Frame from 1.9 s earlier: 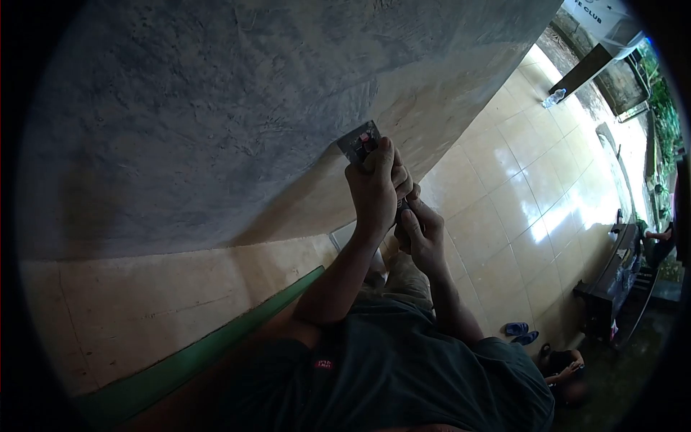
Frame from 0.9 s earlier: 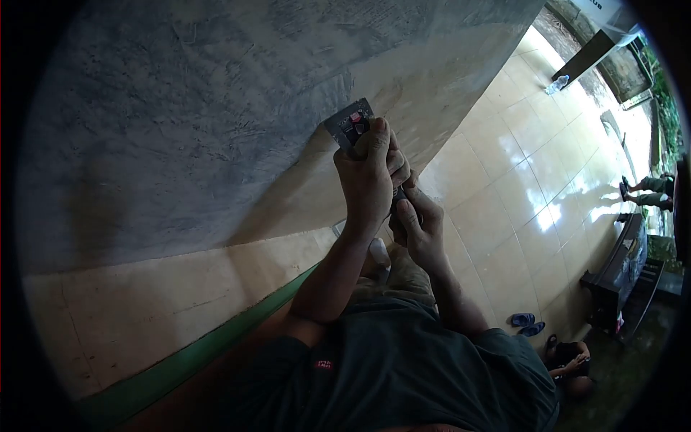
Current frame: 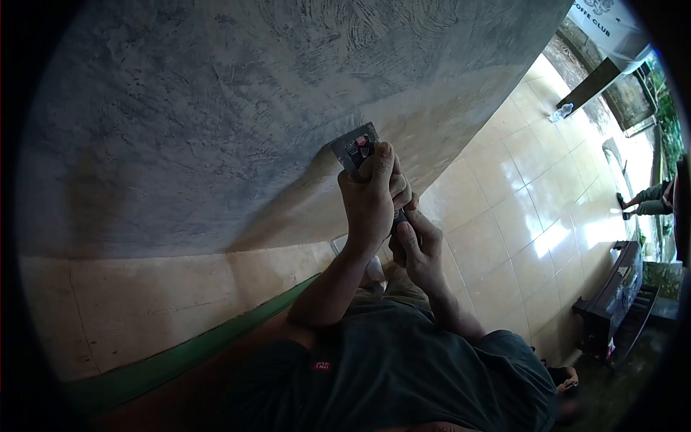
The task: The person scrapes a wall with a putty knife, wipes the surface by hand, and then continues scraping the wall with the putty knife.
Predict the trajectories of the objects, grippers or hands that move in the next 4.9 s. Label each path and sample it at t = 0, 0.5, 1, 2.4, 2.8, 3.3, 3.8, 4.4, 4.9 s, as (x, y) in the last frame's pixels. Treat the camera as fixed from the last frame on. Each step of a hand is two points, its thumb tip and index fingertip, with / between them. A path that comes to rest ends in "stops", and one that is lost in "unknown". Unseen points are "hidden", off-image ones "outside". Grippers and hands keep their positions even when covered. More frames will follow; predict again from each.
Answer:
metal putty knife with dark handle: (360, 150) (356, 156) (355, 151) (361, 156) (362, 147) (365, 151) (363, 144) (356, 134) (384, 177)
left hand: (384, 141)/(394, 178) (381, 144)/(392, 178) (384, 140)/(395, 176) (386, 147)/(402, 179) (390, 141)/(404, 172) (391, 145)/(408, 172) (393, 136)/(411, 164) (390, 133)/(406, 161) (412, 172)/(417, 165)
right hand: (403, 222)/(388, 214) (404, 224)/(390, 219) (407, 227)/(395, 218) (420, 228)/(409, 198) (418, 222)/(407, 192) (414, 227)/(408, 192) (415, 217)/(409, 185) (409, 216)/(402, 182) (440, 226)/(410, 211)

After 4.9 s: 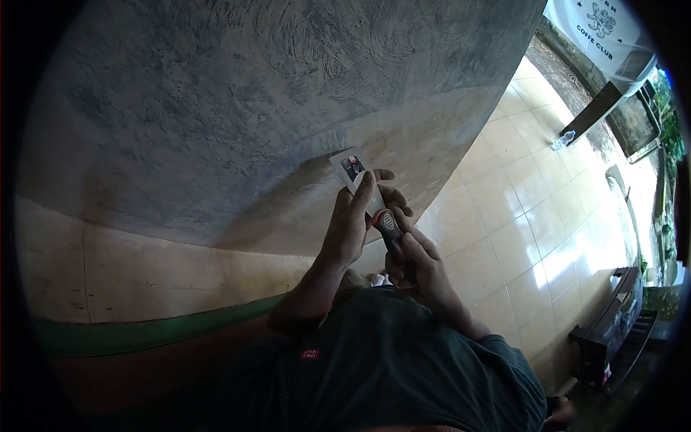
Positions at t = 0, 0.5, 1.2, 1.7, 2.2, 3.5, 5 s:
metal putty knife with dark handle: (361, 184) (354, 168) (347, 170) (348, 163) (345, 164) (347, 163) (344, 135)
left hand: (382, 179)/(389, 174) (364, 161)/(385, 173) (363, 162)/(374, 181) (366, 156)/(378, 184) (363, 155)/(376, 179) (365, 152)/(377, 177) (362, 133)/(376, 160)
right hand: (409, 229)/(386, 216) (397, 244)/(393, 212) (376, 230)/(373, 210) (379, 228)/(374, 218) (376, 231)/(374, 211) (385, 232)/(383, 209) (383, 220)/(382, 194)

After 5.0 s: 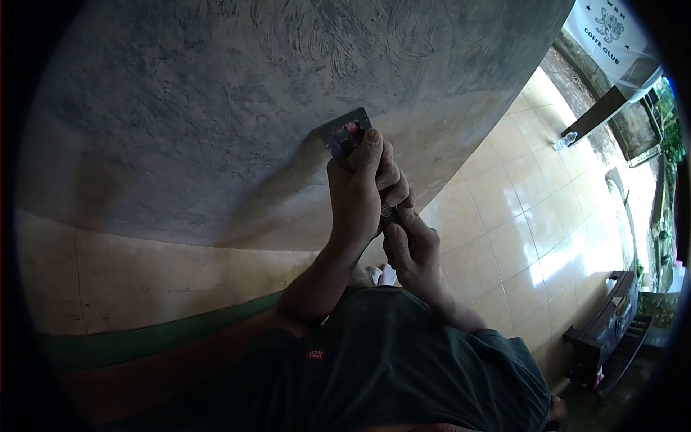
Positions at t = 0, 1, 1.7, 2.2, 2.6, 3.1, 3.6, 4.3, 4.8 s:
metal putty knife with dark handle: (350, 137) (346, 148) (347, 168) (341, 165) (344, 163) (341, 161) (346, 177) (351, 167) (355, 163)
left hand: (370, 137)/(385, 168) (365, 143)/(379, 174) (363, 160)/(371, 190) (360, 157)/(369, 187) (362, 156)/(371, 187) (362, 155)/(371, 185) (368, 165)/(373, 194) (375, 160)/(379, 189) (379, 159)/(383, 188)
right hand: (388, 228)/(387, 200) (388, 232)/(385, 206) (374, 236)/(374, 209) (369, 236)/(369, 211) (366, 240)/(370, 216) (369, 235)/(373, 207) (369, 240)/(370, 216) (370, 237)/(374, 212) (378, 235)/(377, 213)

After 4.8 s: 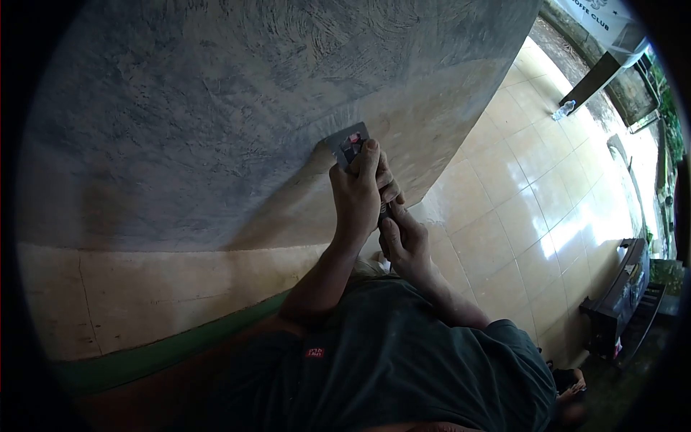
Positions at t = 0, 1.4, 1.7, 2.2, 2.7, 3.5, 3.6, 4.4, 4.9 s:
metal putty knife with dark handle: (352, 147) (356, 144) (354, 136) (351, 136) (350, 131) (351, 125) (349, 130) (365, 122) (359, 137)
left hand: (377, 139)/(385, 169) (382, 128)/(392, 161) (383, 121)/(391, 155) (379, 124)/(389, 159) (373, 119)/(385, 155) (377, 114)/(389, 148) (375, 122)/(388, 155) (395, 113)/(401, 145) (390, 120)/(397, 152)
right hand: (385, 220)/(381, 197) (392, 218)/(393, 189) (389, 215)/(391, 188) (391, 214)/(389, 186) (389, 211)/(386, 184) (391, 210)/(389, 180) (390, 217)/(388, 188) (394, 208)/(396, 179) (390, 217)/(393, 189)

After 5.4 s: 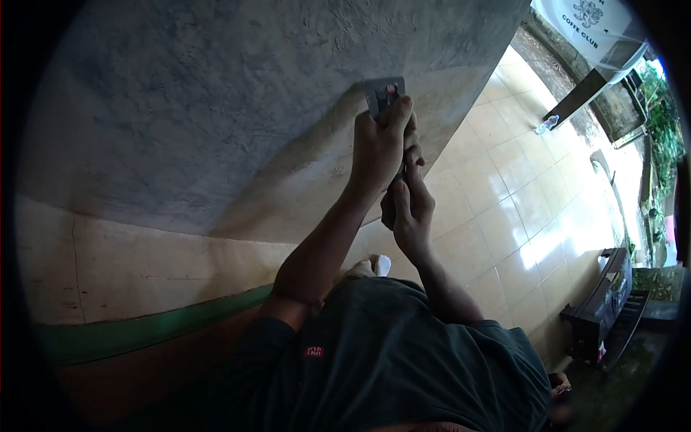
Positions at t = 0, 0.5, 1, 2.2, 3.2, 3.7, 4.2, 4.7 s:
metal putty knife with dark handle: (387, 100) (385, 202) (386, 165) (382, 135) (397, 122) (386, 129) stops
left hand: (408, 100)/(410, 131) (385, 189)/(391, 191) (395, 164)/(398, 167) (397, 132)/(401, 141) (409, 127)/(414, 136) (405, 122)/(398, 124) (401, 124)/(398, 128) (401, 127)/(395, 132)
right hand: (397, 182)/(402, 153) (397, 244)/(407, 225) (423, 216)/(412, 194) (412, 181)/(402, 158) (434, 164)/(421, 141) (430, 174)/(420, 149) (424, 172)/(415, 145) (423, 176)/(413, 149)

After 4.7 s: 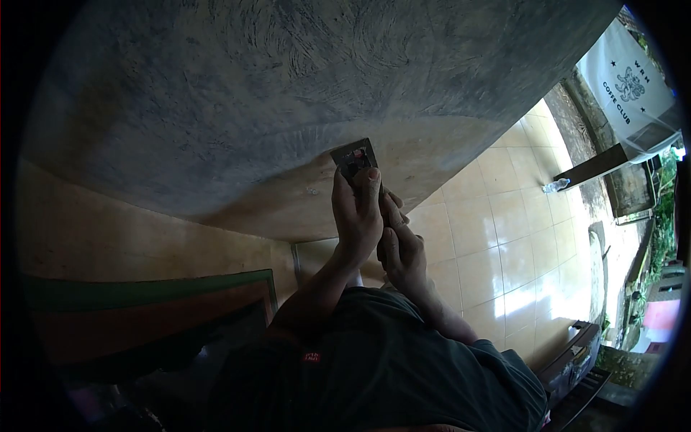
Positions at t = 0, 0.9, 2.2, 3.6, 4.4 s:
metal putty knife with dark handle: (357, 164) (358, 157) (356, 159) (371, 149) (358, 144)
left hand: (376, 171)/(371, 174) (376, 163)/(371, 166) (374, 162)/(373, 170) (435, 182)/(418, 192) (427, 171)/(409, 181)
right hand: (388, 229)/(389, 195) (388, 224)/(387, 189) (391, 226)/(391, 191) (437, 220)/(431, 197) (428, 209)/(423, 194)

